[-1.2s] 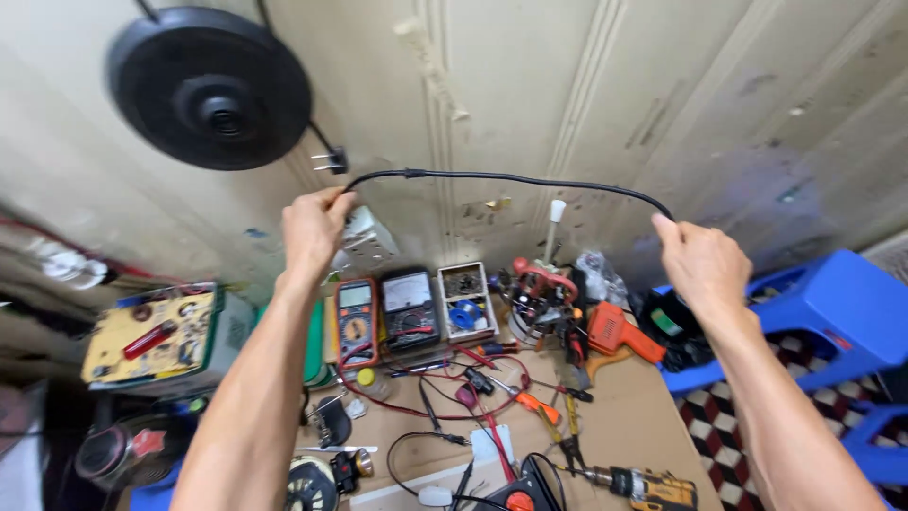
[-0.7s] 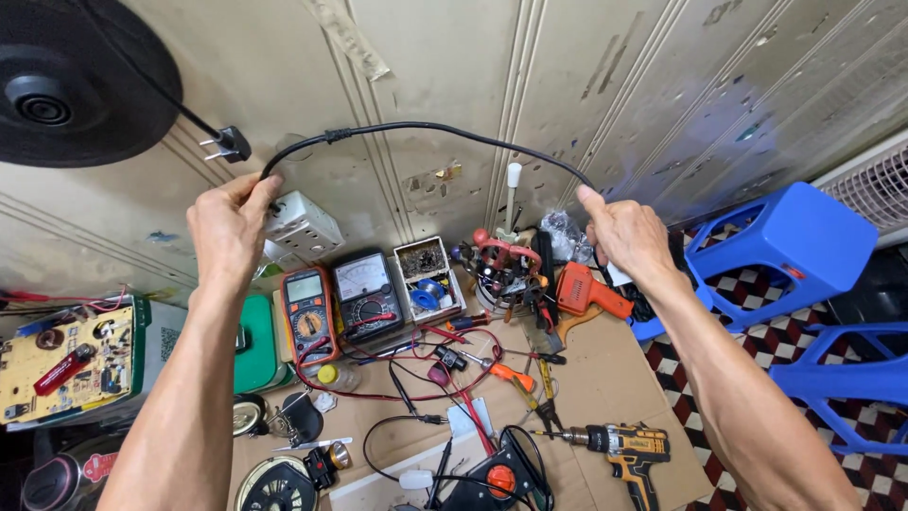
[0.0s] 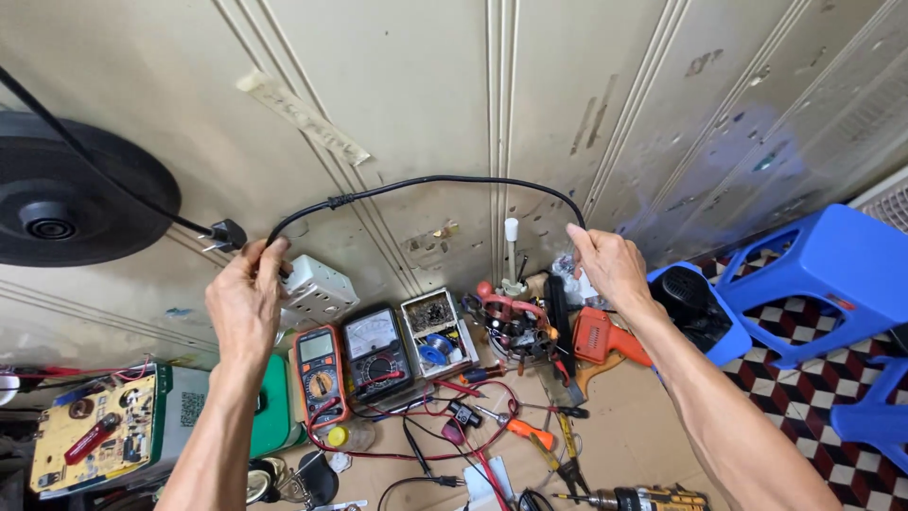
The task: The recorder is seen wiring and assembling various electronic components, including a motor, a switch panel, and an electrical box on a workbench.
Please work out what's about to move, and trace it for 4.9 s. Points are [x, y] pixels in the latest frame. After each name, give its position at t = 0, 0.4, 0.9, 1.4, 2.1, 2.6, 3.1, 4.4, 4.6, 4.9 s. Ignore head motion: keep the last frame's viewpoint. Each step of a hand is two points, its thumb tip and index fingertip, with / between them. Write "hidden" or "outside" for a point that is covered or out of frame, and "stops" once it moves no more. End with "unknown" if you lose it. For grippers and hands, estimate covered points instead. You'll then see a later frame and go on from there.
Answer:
white electrical socket box with black cord and plug: [318, 288] [325, 294] [340, 288] [338, 295] [368, 292] [386, 304] [403, 333] [388, 308] [388, 311] [378, 312]
orange soldering gun: [603, 338] [603, 338] [603, 338] [603, 338] [621, 324] [614, 328] [621, 328] [614, 318] stops
left hand: [277, 244]/[278, 246] [302, 247]/[295, 243] [319, 254]/[314, 250] [321, 259]/[315, 252] [343, 263]/[339, 255] [362, 279]/[356, 269] [380, 308]/[371, 297] [373, 281]/[367, 273] stops
right hand: [569, 231]/[577, 264] [559, 258]/[571, 264] [567, 282]/[580, 281] [565, 278]/[575, 281] [557, 336]/[576, 335] [566, 348]/[572, 344] [564, 348]/[574, 346] [582, 325]/[592, 339] stops

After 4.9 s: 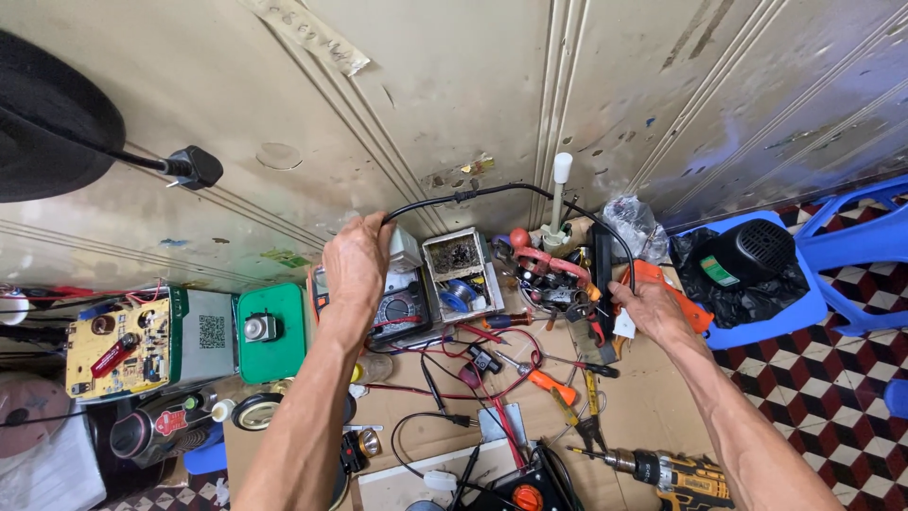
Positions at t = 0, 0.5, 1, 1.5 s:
white electrical socket box with black cord and plug: [399, 248] [396, 251] [384, 260] [386, 259]
black power strip: [602, 261] [602, 261] [607, 281] [604, 276]
left hand: [391, 223]/[385, 214] [412, 277]/[388, 254] [620, 348]/[575, 327] [606, 339]/[582, 330]
right hand: [612, 286]/[617, 301] [619, 295]/[623, 315] [638, 292]/[641, 309] [657, 298]/[661, 310]

